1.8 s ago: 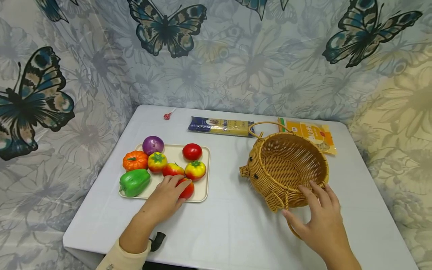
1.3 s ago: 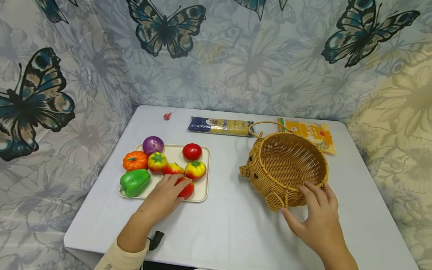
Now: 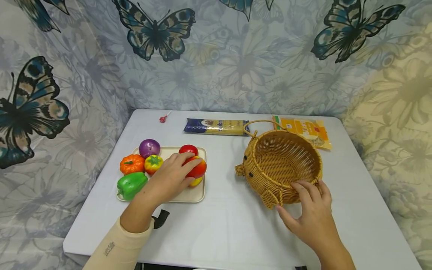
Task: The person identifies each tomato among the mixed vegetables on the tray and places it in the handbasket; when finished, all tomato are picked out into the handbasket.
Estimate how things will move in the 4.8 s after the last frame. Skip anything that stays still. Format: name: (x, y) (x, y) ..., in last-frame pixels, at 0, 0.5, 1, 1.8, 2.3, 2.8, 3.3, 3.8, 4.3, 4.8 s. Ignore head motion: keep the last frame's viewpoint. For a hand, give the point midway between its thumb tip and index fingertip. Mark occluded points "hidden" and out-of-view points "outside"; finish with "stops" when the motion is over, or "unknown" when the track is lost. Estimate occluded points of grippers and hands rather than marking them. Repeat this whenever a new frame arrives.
red tomato with yellow patch: (195, 167) (214, 151) (234, 146) (268, 151) (272, 157) (270, 163) (264, 168) stops
left hand: (204, 172) (222, 156) (243, 150) (277, 154) (282, 160) (282, 162) (270, 158) (238, 161) (218, 173) (209, 180)

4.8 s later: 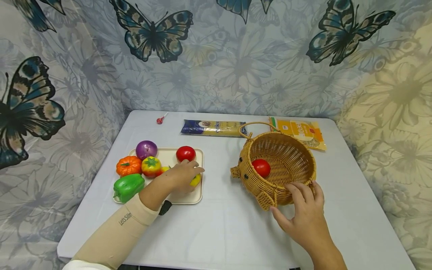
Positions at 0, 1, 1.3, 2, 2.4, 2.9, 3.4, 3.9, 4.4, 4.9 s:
yellow tomato with green stem: (192, 178) (193, 177) (198, 172) (216, 159) (227, 155) (247, 152) (268, 151) (272, 159) (293, 177) (293, 177)
left hand: (206, 180) (205, 179) (209, 174) (226, 161) (236, 157) (256, 153) (278, 154) (282, 162) (280, 163) (266, 158)

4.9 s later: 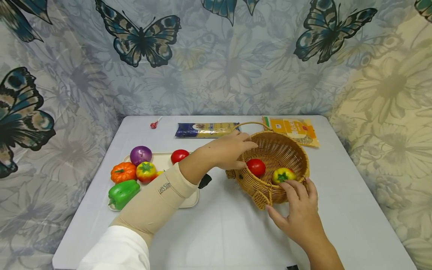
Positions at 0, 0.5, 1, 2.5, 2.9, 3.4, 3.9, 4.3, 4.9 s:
deep red tomato: (180, 157) hidden hidden (186, 157) (192, 156) (207, 149) (225, 144) (242, 143) (261, 155)
left hand: (258, 157) (230, 154) (210, 155) (195, 158) (202, 156) (217, 149) (236, 145) (251, 145) (272, 157)

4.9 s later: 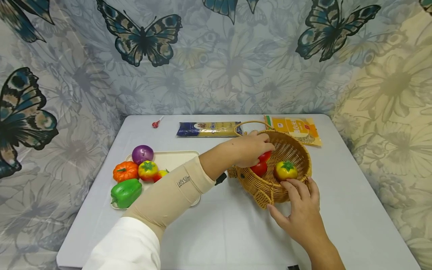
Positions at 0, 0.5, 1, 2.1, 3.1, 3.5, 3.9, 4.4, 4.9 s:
deep red tomato: (263, 154) (262, 162) (253, 165) (255, 170) stops
orange-red tomato with yellow top: (161, 175) (161, 175) (161, 175) (161, 175) (166, 179) (165, 180) (166, 178) (170, 169) (184, 160)
left hand: (273, 156) (276, 164) (273, 164) (211, 161) (181, 178) (177, 182) (177, 179) (183, 170) (197, 161)

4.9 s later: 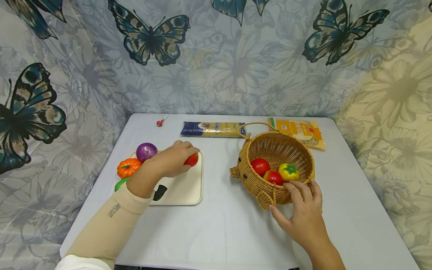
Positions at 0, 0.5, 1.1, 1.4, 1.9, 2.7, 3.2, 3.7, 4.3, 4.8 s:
orange-red tomato with yellow top: (190, 158) (209, 152) (237, 149) (249, 151) (266, 158) (262, 164) (258, 164) stops
left hand: (201, 160) (219, 154) (248, 151) (260, 152) (278, 160) (275, 162) (251, 155) (211, 151) (184, 158) (171, 164)

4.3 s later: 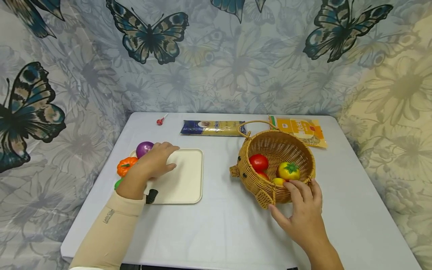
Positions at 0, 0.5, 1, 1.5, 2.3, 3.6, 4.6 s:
yellow-red tomato with green stem: (150, 167) (150, 167) (151, 167) (152, 166) (163, 158) (232, 144) (267, 156)
left hand: (184, 157) (171, 163) (164, 166) (164, 166) (179, 159) (246, 145) (280, 159)

